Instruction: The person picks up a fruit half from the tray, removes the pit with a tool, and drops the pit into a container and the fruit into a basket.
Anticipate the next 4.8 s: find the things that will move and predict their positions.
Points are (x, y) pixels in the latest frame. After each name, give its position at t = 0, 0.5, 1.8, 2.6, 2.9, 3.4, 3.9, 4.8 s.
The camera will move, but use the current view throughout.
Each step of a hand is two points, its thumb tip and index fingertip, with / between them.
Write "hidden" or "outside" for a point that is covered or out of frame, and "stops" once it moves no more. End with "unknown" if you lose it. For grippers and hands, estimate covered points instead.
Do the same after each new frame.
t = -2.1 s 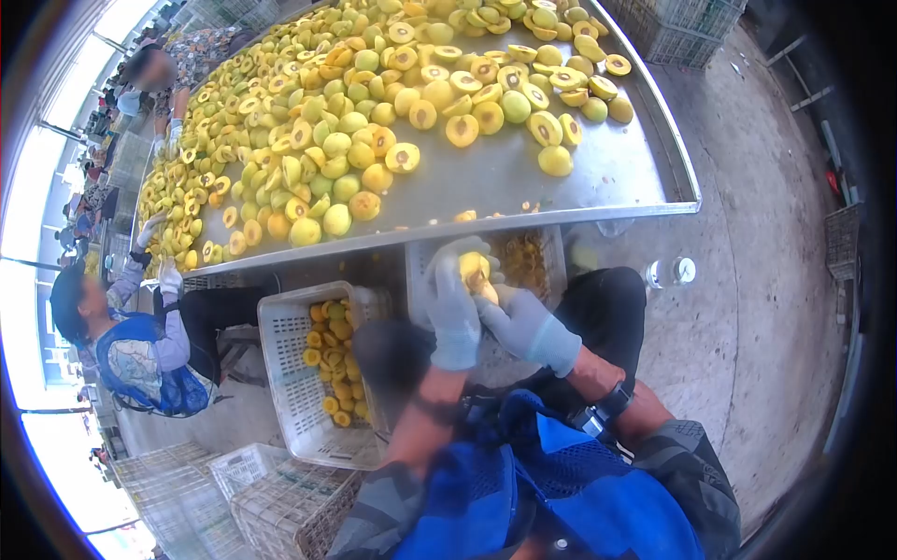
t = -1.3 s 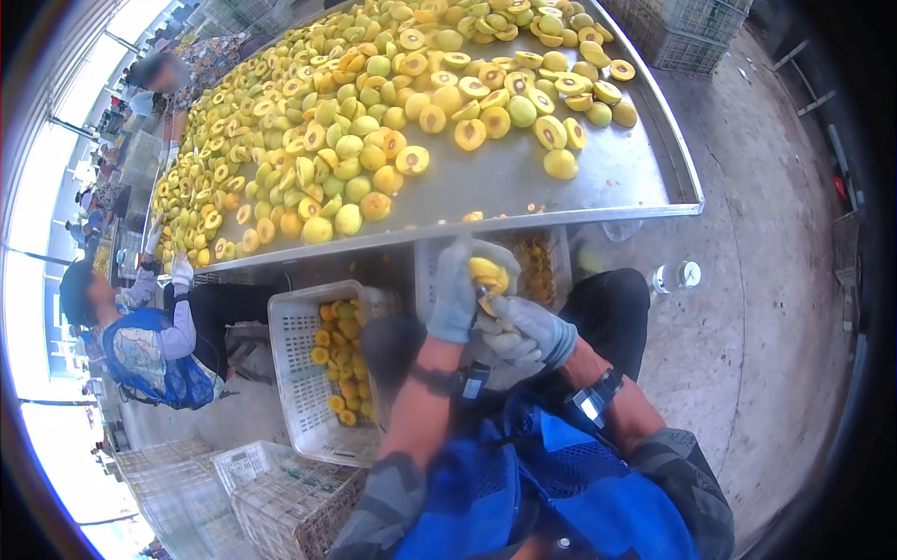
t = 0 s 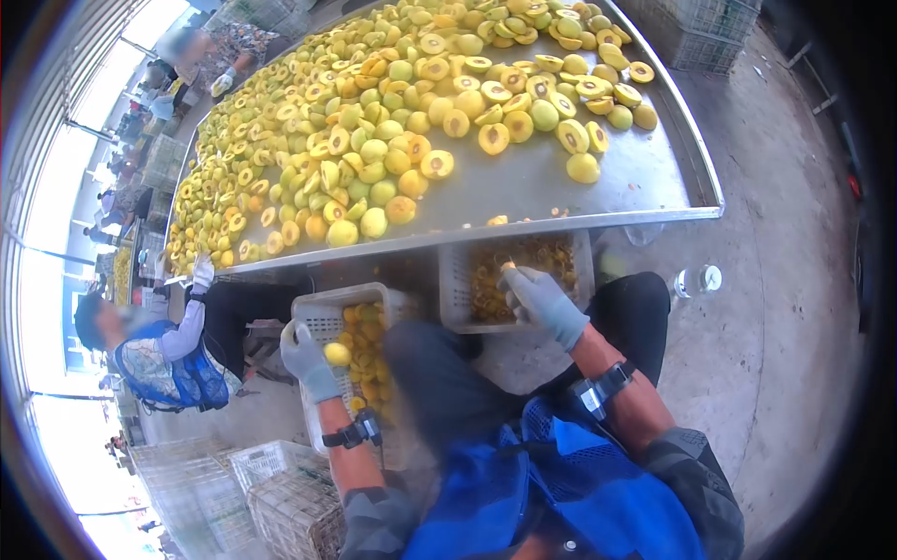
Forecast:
wooden-handled pitting tool: (509, 270) (513, 278) (505, 297) (499, 305) (498, 308) (501, 317) (501, 324) (506, 358)
yellow-green peach half: (342, 234) (342, 227) (482, 293) (478, 303) (475, 307) (480, 322) (488, 313) (496, 326)
left hand: (299, 321)/(297, 318) (355, 233)/(336, 218) (447, 269)/(489, 259) (449, 276)/(488, 269) (448, 280)/(486, 271) (462, 296)/(495, 280) (457, 289)/(489, 278) (470, 287)/(507, 298)
right hand: (508, 265)/(502, 287) (510, 275)/(508, 295) (503, 308)/(501, 302) (494, 316)/(493, 317) (490, 319)/(487, 318) (492, 327)/(485, 344) (504, 322)/(506, 363) (507, 337)/(516, 379)

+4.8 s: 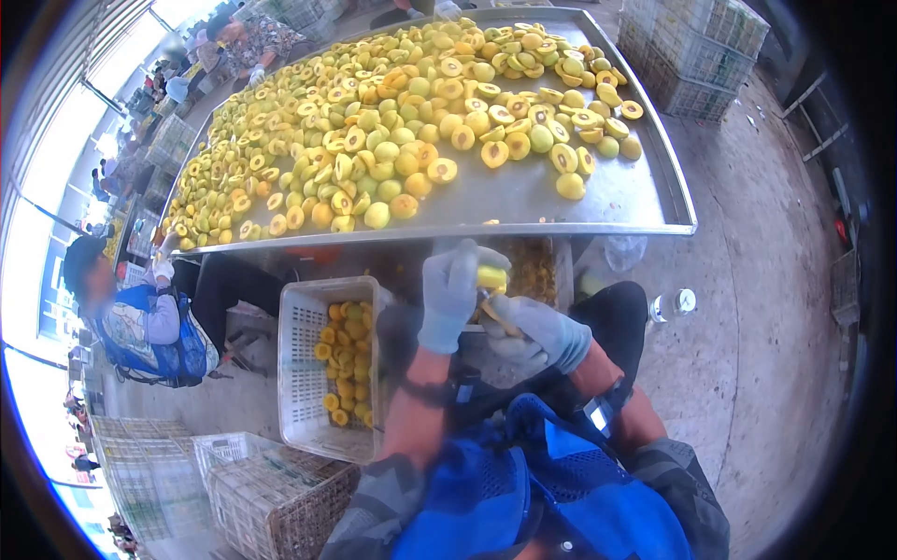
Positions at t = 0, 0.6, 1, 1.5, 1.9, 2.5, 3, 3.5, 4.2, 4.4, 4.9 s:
wooden-handled pitting tool: (496, 315) (497, 323) (501, 304) (516, 283) (508, 292) (498, 289) (493, 282) (498, 277) (494, 286) (497, 288) (500, 301)
yellow-green peach half: (491, 279) (496, 291) (483, 263) (317, 317) hidden hidden hidden hidden hidden hidden hidden
greenish-yellow peach half: (377, 216) (377, 216) (377, 216) (377, 216) (374, 213) (383, 200) (466, 263) (483, 261) (486, 263) (493, 266) (499, 272)
left hand: (470, 248)/(499, 265) (485, 247)/(509, 285) (454, 237)/(486, 244) (295, 292)/(300, 294) (370, 220)/(362, 210) (381, 197)/(383, 193) (462, 257)/(473, 248) (450, 244)/(484, 239) (456, 238)/(492, 244) (468, 236)/(501, 251) (485, 238)/(517, 266)
right hand: (498, 294)/(503, 336) (502, 307)/(519, 341) (509, 287)/(507, 327) (524, 266)/(510, 291) (507, 267)/(495, 296) (498, 292)/(495, 283) (497, 291)/(493, 290) (496, 286)/(501, 287) (490, 291)/(493, 296) (490, 292)/(484, 310) (505, 289)/(511, 318)

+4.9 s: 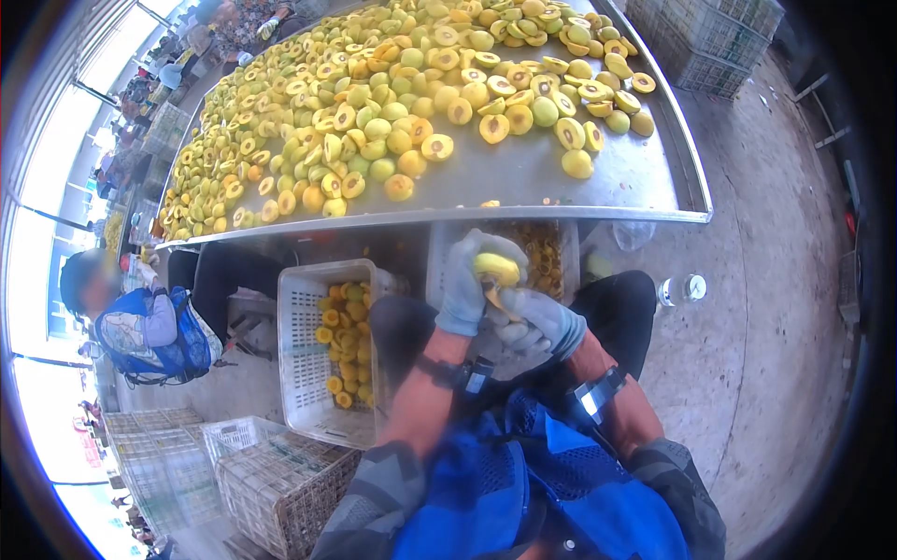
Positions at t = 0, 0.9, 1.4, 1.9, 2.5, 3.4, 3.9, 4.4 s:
wooden-handled pitting tool: (498, 300) (509, 259) (520, 255) (497, 259) (497, 256) (499, 258) (495, 266) (494, 273)
greenish-yellow peach half: (496, 269) (332, 315) hidden hidden hidden hidden hidden hidden
orange-yellow peach half: (399, 188) (399, 188) (402, 182) (420, 191) (477, 238) (488, 241) (486, 242) (491, 248)
left hand: (480, 231)/(516, 261) (295, 272)/(292, 266) (413, 184)/(396, 175) (414, 200)/(416, 173) (453, 227)/(476, 209) (458, 213)/(494, 212) (453, 213)/(495, 223) (456, 217)/(498, 233)
right hand: (503, 287)/(509, 318) (510, 264)/(506, 274) (518, 258)/(512, 263) (498, 261)/(490, 273) (498, 260)/(493, 289) (500, 267)/(490, 277) (492, 275)/(483, 290) (492, 278)/(482, 312)

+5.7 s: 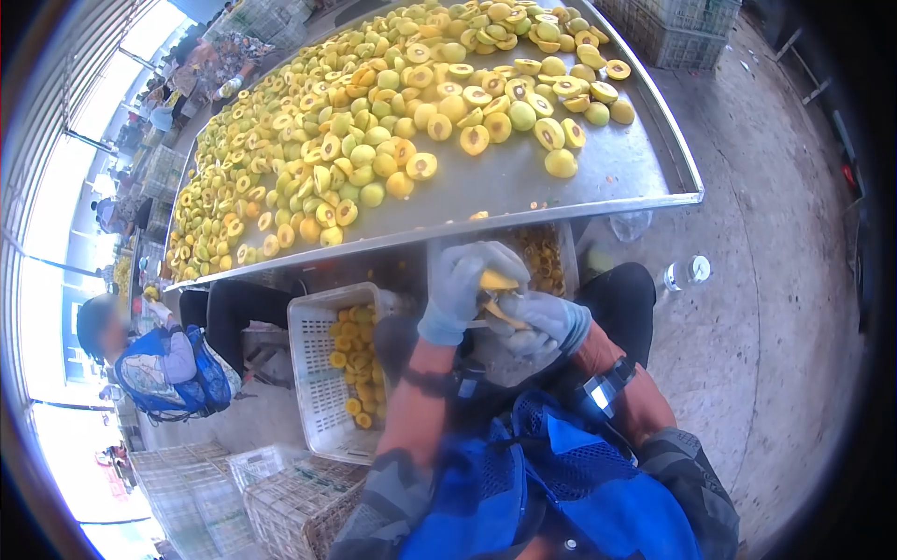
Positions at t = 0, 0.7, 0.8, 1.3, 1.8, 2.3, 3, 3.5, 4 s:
wooden-handled pitting tool: (500, 312) (497, 282) (498, 283) (514, 268) (517, 279) (499, 269) (483, 264) (492, 273) (490, 286)
orange-yellow peach half: (498, 280) (491, 260) (491, 260) (360, 287) hidden hidden hidden hidden hidden
golden peach half: (399, 185) (399, 185) (399, 185) (399, 185) (399, 185) (400, 176) (458, 250) (474, 258) (481, 261)
left hand: (484, 256)/(516, 275) (471, 237)/(487, 248) (471, 235)/(485, 248) (383, 284)/(365, 268) (331, 279)/(327, 270) (411, 181)/(400, 175) (440, 235)/(459, 228) (446, 246)/(472, 230) (456, 248)/(483, 239)
right hand: (499, 295)/(520, 328) (493, 293)/(498, 293) (497, 292)/(506, 290) (517, 269)/(508, 274) (527, 258)/(502, 293) (499, 271)/(493, 287) (484, 273)/(484, 282) (492, 279)/(485, 281) (487, 293)/(486, 300)

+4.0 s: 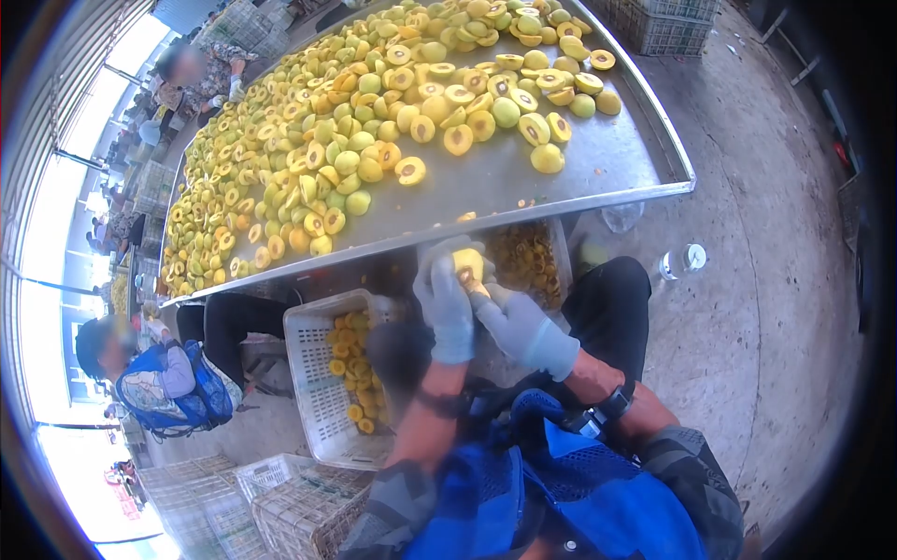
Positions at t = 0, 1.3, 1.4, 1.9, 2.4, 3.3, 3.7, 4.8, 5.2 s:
wooden-handled pitting tool: (478, 290) (481, 293) (490, 284) (505, 267) (505, 265) (488, 260) (484, 271) (474, 288) (472, 287)
golden peach half: (467, 266) (455, 263) (448, 265) (352, 285) hidden hidden hidden hidden hidden
yellow peach half with dark center: (409, 171) (409, 171) (409, 171) (409, 171) (409, 171) (446, 229) (465, 258) (453, 271) (449, 271)
left hand: (441, 255)/(468, 243) (433, 242)/(459, 240) (420, 246)/(440, 239) (339, 274)/(340, 267) (386, 189)/(377, 189) (417, 228)/(448, 214) (444, 249)/(461, 229) (425, 254)/(459, 246) (416, 255)/(451, 244)
right hand: (475, 298)/(475, 304) (495, 275)/(486, 315) (500, 265)/(486, 305) (509, 247)/(497, 283) (506, 247)/(498, 279) (491, 262)/(491, 288) (485, 279)/(483, 293) (470, 293)/(472, 308) (470, 296)/(467, 304)

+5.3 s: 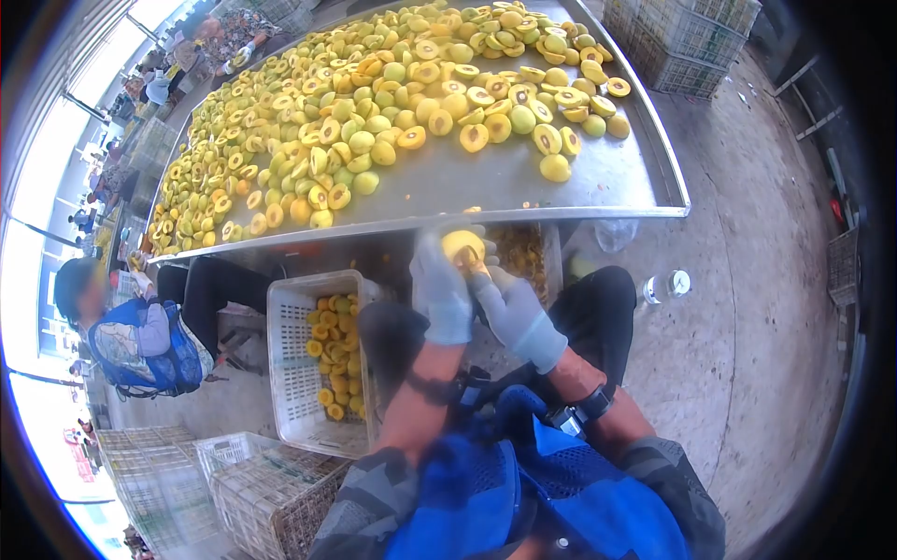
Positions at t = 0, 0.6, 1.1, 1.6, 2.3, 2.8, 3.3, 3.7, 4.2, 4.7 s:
wooden-handled pitting tool: (478, 270) (478, 284) (492, 309) (505, 276) (498, 265) (486, 259) (481, 255) (491, 270) (489, 277) (492, 256)
yellow peach half with dark center: (462, 249) (470, 259) (487, 271) (355, 262) hidden hidden hidden hidden hidden hidden
pale green peach half: (366, 183) (366, 183) (366, 183) (366, 183) (370, 179) (402, 184) (464, 241) (476, 257) (475, 264) (481, 241)
left hand: (431, 231)/(465, 225) (430, 232)/(477, 235) (458, 229)/(507, 263) (338, 244)/(346, 237) (383, 181)/(365, 169) (395, 177)/(403, 173) (454, 223)/(476, 223) (451, 228)/(487, 231) (460, 212)/(491, 247) (444, 229)/(479, 216)
right hand: (478, 277)/(471, 286) (477, 291)/(469, 308) (503, 289)/(504, 326) (518, 251)/(503, 290) (503, 246)/(491, 279) (486, 243)/(481, 275) (486, 257)/(483, 288) (492, 274)/(500, 284) (489, 280)/(491, 287) (495, 262)/(485, 285)

